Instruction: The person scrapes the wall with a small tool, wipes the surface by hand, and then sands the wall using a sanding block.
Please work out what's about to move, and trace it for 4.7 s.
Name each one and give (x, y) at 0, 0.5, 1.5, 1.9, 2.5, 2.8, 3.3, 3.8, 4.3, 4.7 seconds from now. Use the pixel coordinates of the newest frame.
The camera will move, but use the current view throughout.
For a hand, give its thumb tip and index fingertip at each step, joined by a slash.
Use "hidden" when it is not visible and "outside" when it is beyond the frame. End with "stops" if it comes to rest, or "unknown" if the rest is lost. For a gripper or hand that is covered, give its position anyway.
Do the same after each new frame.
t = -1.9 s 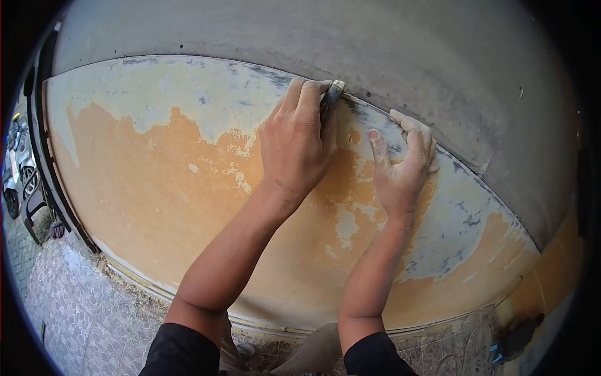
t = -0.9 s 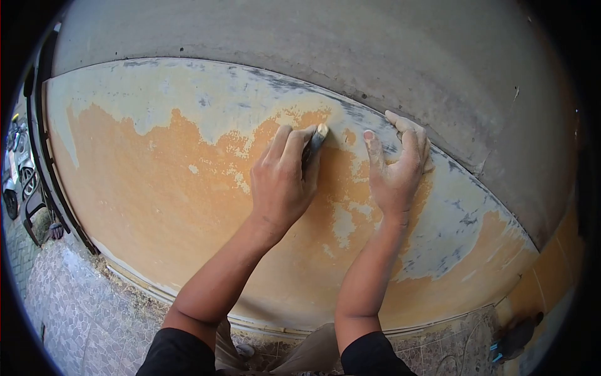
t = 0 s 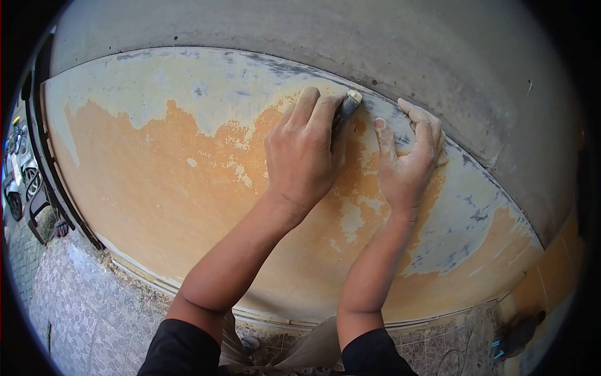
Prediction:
dark sanding block with pale edge: (345, 110) (341, 120) (335, 160) (336, 111) (328, 152) (335, 101) (338, 123) (332, 154) (328, 163) (332, 177)
left hand: (341, 121)/(344, 101) (335, 126)/(335, 110) (323, 162)/(323, 149) (334, 117)/(329, 101) (322, 152)/(321, 138) (337, 106)/(334, 90) (334, 130)/(334, 110) (327, 156)/(328, 140) (319, 168)/(323, 151) (322, 179)/(328, 160)

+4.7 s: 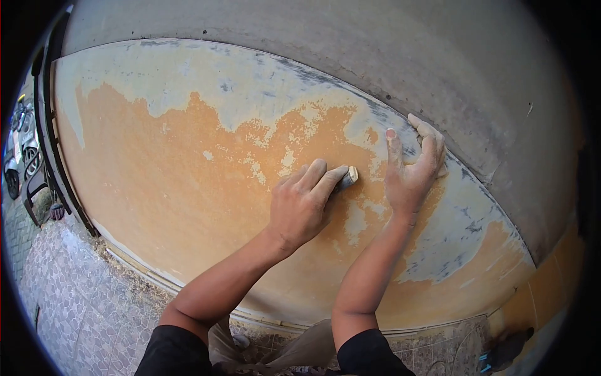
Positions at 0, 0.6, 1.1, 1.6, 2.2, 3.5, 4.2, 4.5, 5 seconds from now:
dark sanding block with pale edge: (344, 180) (336, 130) (320, 88) (338, 169) (397, 169) (339, 185) (360, 112) (341, 188) (343, 182)
left hand: (334, 182)/(342, 164) (334, 133)/(333, 116) (325, 92)/(320, 78) (337, 180)/(339, 161) (323, 97)/(314, 57) (297, 75)/(282, 58) stops
right hand: (389, 133)/(411, 121) (391, 135)/(411, 121) (393, 137)/(413, 122) (387, 138)/(410, 122) (394, 178)/(418, 155) (334, 185)/(351, 167) (354, 116)/(372, 85) (338, 182)/(352, 160) (335, 181)/(353, 159)

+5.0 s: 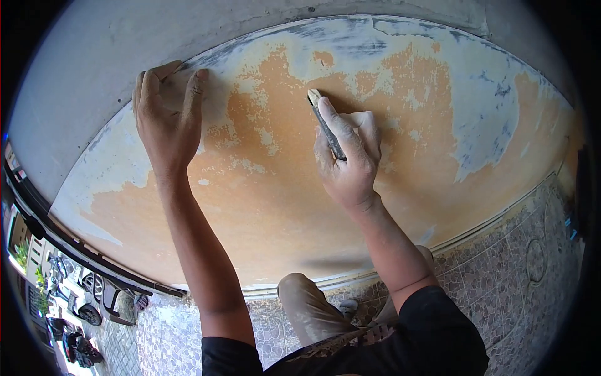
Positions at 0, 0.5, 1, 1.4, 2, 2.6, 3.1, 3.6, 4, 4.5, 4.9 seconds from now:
dark sanding block with pale edge: (327, 126) (320, 127) (326, 114) (343, 135) (345, 179) (356, 278) (348, 276) (356, 274) (351, 278) stops
left hand: (204, 72)/(181, 68) (202, 73)/(178, 67) (204, 74)/(181, 68) (204, 72)/(179, 67) (202, 71)/(177, 65) (212, 78)/(184, 62) (405, 126)/(388, 83) (386, 177)/(398, 144) (279, 150)/(238, 120) (289, 193)/(245, 184) (363, 212)/(358, 191)
right hand: (322, 127)/(315, 98) (317, 126)/(307, 94) (322, 113)/(314, 79) (339, 136)/(342, 110) (346, 186)/(344, 178) (357, 282)/(356, 269) (347, 282)/(347, 268) (355, 279)/(356, 266) (352, 283)/(351, 269) stops

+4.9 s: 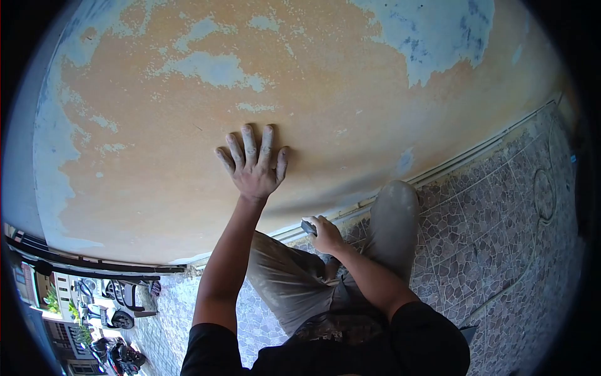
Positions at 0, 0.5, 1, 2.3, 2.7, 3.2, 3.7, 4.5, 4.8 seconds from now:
dark sanding block with pale edge: (309, 227) (313, 221) (329, 205) (344, 214) (350, 209) stops
left hand: (280, 148)/(258, 125) (318, 184)/(327, 158) (339, 180)/(350, 152) (314, 206)/(305, 185) (305, 137)/(265, 104) (302, 139)/(263, 106) (291, 170)/(272, 142) (275, 125)/(239, 83) unknown
right hand: (311, 234)/(306, 218) (313, 228)/(310, 210) (326, 211)/(333, 194) (344, 207)/(337, 203) (350, 202)/(346, 197) (347, 203)/(344, 199) (350, 202)/(349, 196) (346, 204)/(345, 197) (345, 204)/(345, 197)

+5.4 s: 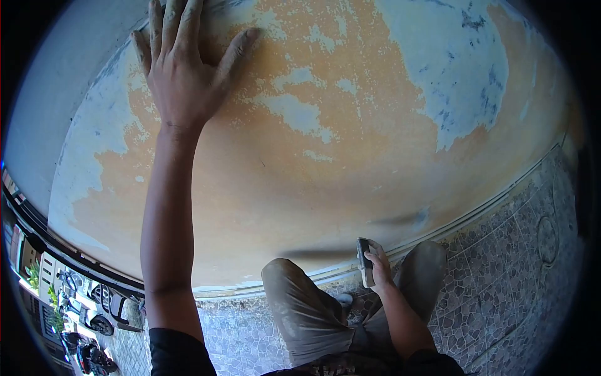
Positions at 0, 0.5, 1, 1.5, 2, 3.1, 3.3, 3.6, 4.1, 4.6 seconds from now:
dark sanding block with pale edge: (365, 259) (356, 176) (326, 149) (320, 143) (322, 146) (311, 112) (324, 152) (300, 105) (305, 114) (301, 116)
left hand: (250, 32)/outside outside (239, 1)/outside (242, 4)/outside (263, 11)/outside (258, 19)/outside (260, 9)/outside (242, 16)/outside (242, 17)/outside (261, 11)/outside
right hand: (367, 252)/(367, 239) (362, 165)/(367, 139) (324, 156)/(331, 140) (320, 145)/(316, 124) (318, 152)/(315, 135) (309, 117)/(307, 88) (318, 151)/(318, 136) (299, 105)/(292, 81) (301, 119)/(301, 88) (299, 119)/(296, 90)

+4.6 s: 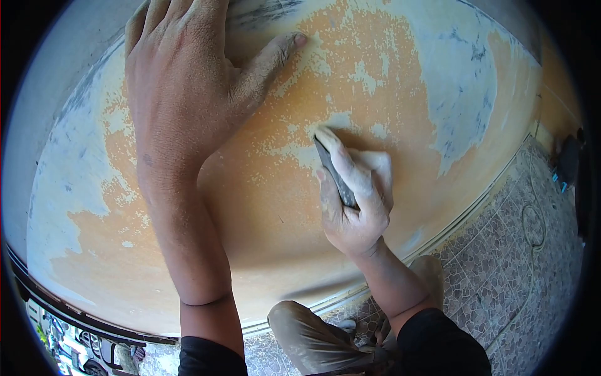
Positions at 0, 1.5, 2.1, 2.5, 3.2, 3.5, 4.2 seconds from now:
dark sanding block with pale edge: (334, 169) (345, 207) (348, 161) (350, 201) (351, 189) (354, 165) (342, 202)
left hand: (304, 34)/outside (276, 32)/outside (271, 38)/outside (307, 39)/outside (307, 37)/outside (276, 38)/outside (273, 38)/outside
right hand: (325, 170)/(335, 141) (338, 203)/(343, 189) (344, 153)/(349, 123) (339, 201)/(358, 181) (340, 193)/(357, 168) (342, 162)/(364, 130) (332, 201)/(344, 179)

